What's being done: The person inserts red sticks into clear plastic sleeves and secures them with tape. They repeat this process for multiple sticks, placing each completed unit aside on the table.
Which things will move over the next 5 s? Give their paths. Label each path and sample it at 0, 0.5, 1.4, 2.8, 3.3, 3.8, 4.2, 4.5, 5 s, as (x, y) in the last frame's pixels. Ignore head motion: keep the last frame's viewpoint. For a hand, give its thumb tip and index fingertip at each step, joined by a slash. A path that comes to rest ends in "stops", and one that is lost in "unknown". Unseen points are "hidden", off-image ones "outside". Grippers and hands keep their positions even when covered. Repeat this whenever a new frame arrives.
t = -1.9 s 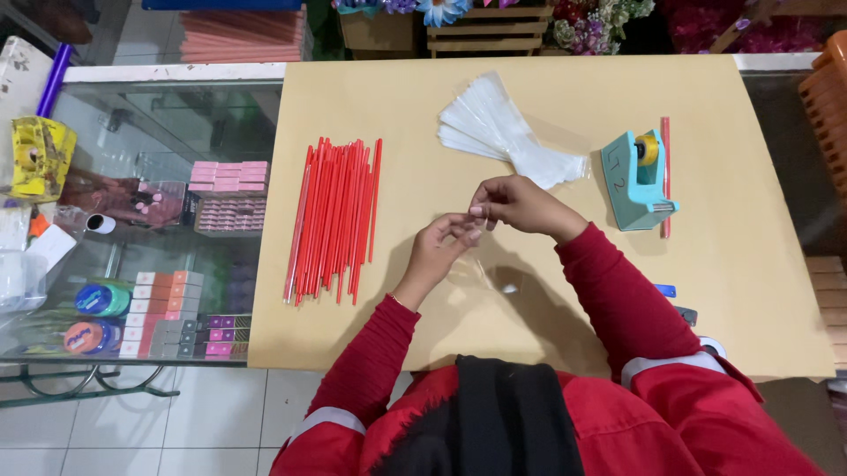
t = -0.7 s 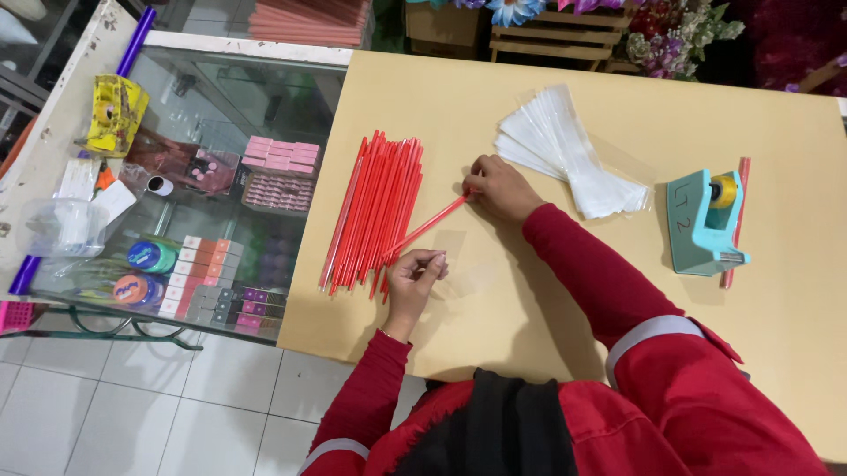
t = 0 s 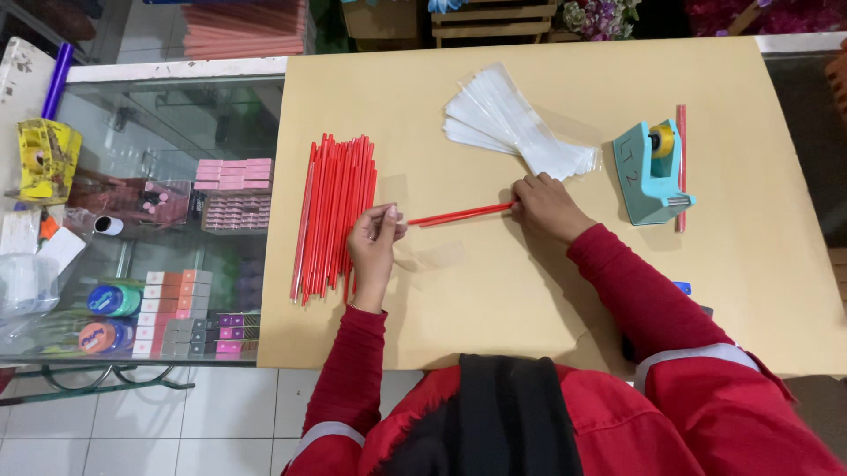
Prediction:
pair of red sticks: (463, 214) (495, 218) (525, 177) (629, 110) (619, 115) (519, 170) (497, 194) (468, 230) (462, 231)
clear plastic sleeve: (413, 241) (446, 264) (453, 249) (452, 240) (451, 243) (457, 236) stops
left hand: (392, 212)/(393, 204) (478, 239)/(474, 226) (469, 202)/(465, 189) (467, 193)/(466, 188) (472, 199)/(469, 194) (489, 191)/(489, 186) (484, 189)/(485, 186) (480, 181)/(482, 179) (479, 181)/(480, 179)
right hand: (510, 209)/(521, 203) (517, 201)/(526, 199) (516, 157)/(525, 158) (678, 73)/(668, 78) (659, 80)/(652, 84) (528, 142)/(532, 135) (527, 139)/(532, 112) (503, 172)/(499, 163) (497, 168)/(502, 160)

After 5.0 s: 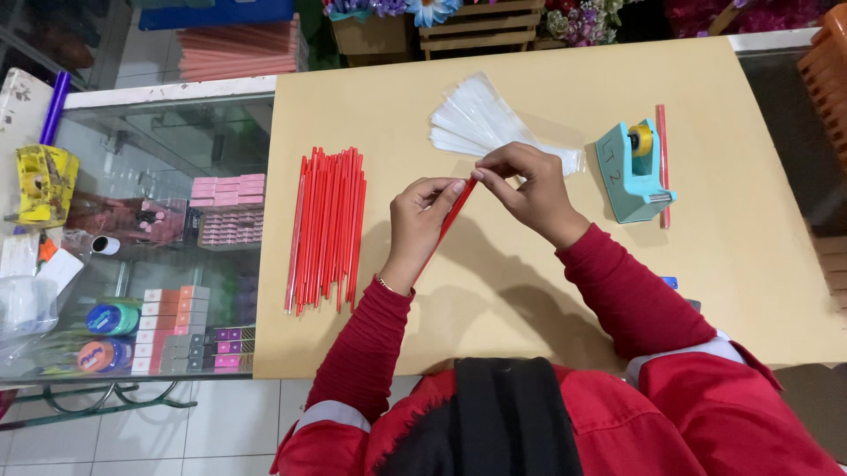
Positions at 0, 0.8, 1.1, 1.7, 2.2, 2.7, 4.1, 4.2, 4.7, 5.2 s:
pair of red sticks: (442, 233) (472, 224) (454, 188) (451, 174) (452, 170) (455, 176) (482, 208) (482, 206) (480, 205) (470, 224)
clear plastic sleeve: (439, 234) (466, 223) (447, 188) (445, 175) (445, 170) (450, 176) (477, 207) (477, 205) (475, 204) (467, 222)
left hand: (460, 185)/(461, 182) (465, 214)/(466, 206) (439, 181)/(442, 176) (446, 209)/(445, 189) (446, 199)/(447, 184) (449, 205)/(451, 194) (468, 223)/(471, 219) (468, 225)/(470, 216) (465, 222)/(466, 214) (449, 240)/(452, 234)
right hand: (477, 171)/(481, 163) (504, 142)/(510, 145) (458, 230)/(458, 209) (445, 250)/(451, 243) (452, 247)/(453, 230) (456, 247)/(454, 216) (509, 135)/(525, 105) (509, 134)/(513, 124) (489, 173)/(492, 167) (502, 176)/(525, 126)

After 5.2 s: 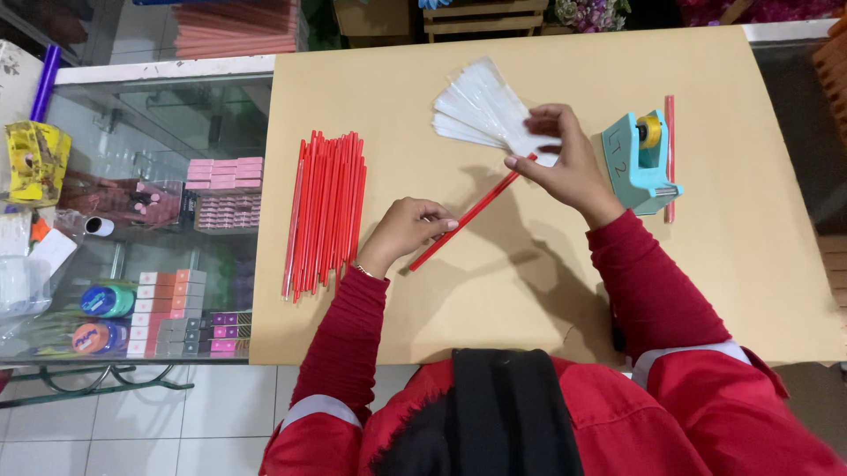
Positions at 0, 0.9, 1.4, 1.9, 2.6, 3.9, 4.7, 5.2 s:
pair of red sticks: (472, 213) (461, 238) (465, 237) (465, 240) (466, 242) (467, 247) (466, 246) (465, 235)
clear plastic sleeve: (470, 210) (461, 234) (465, 236) (465, 239) (466, 241) (467, 247) (466, 246) (465, 235)
left hand: (451, 228)/(454, 223) (435, 237)/(437, 234) (437, 239)/(437, 234) (436, 249)/(433, 246) (439, 246)/(439, 237) (435, 258)/(434, 262) (431, 259)/(430, 260) (432, 242)/(433, 240)
right hand: (507, 163)/(533, 112) (492, 233)/(491, 232) (494, 238)/(497, 232) (502, 242)/(501, 240) (497, 233)/(497, 231) (494, 241)/(499, 232) (503, 245)/(501, 240) (495, 232)/(495, 228)

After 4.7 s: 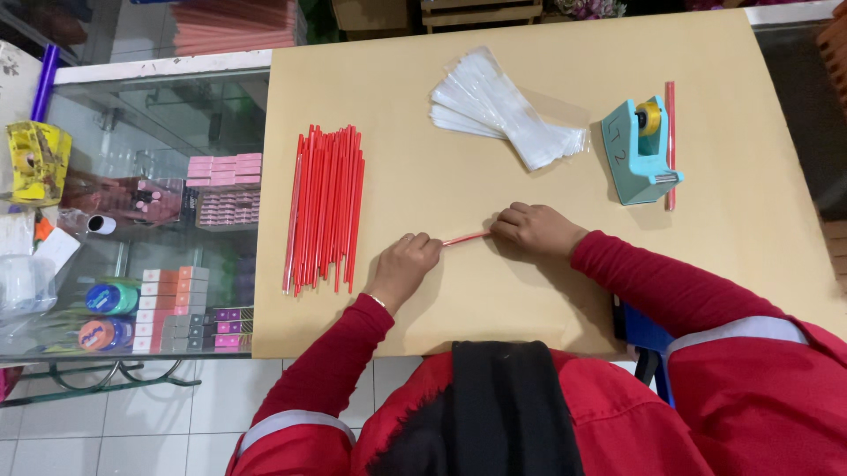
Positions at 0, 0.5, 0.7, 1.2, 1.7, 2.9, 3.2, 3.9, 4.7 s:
pair of red sticks: (466, 238) (464, 227) (467, 216) (475, 207) (476, 205) (484, 208) (489, 189) (491, 186) (517, 193)
clear plastic sleeve: (466, 238) (464, 227) (467, 216) (475, 207) (476, 205) (484, 208) (489, 189) (491, 186) (517, 193)
left hand: (431, 251)/(429, 252) (431, 235)/(432, 232) (432, 223)/(433, 219) (432, 214)/(435, 211) (434, 217)/(438, 211) (468, 234)/(471, 225) (473, 223)/(475, 215) (479, 219)/(480, 208) (505, 225)/(505, 212)
right hand: (503, 236)/(501, 231) (494, 223)/(494, 219) (500, 209)/(498, 206) (508, 207)/(504, 196) (515, 199)/(510, 190) (504, 193)/(513, 165) (499, 181)/(509, 134) (492, 157)/(498, 149) (535, 137)/(535, 123)

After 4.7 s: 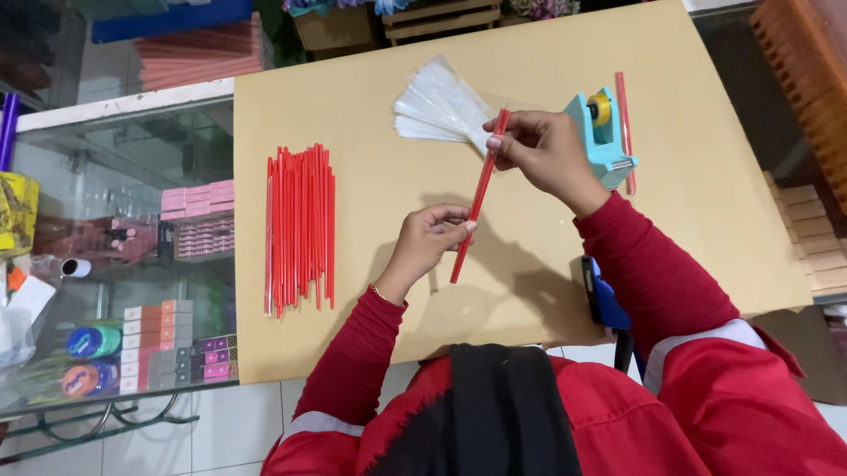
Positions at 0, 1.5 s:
pair of red sticks: (479, 196) (490, 178)
clear plastic sleeve: (479, 196) (490, 176)
left hand: (472, 228)/(472, 215) (488, 211)/(485, 199)
right hand: (487, 141)/(487, 128) (627, 174)/(627, 181)

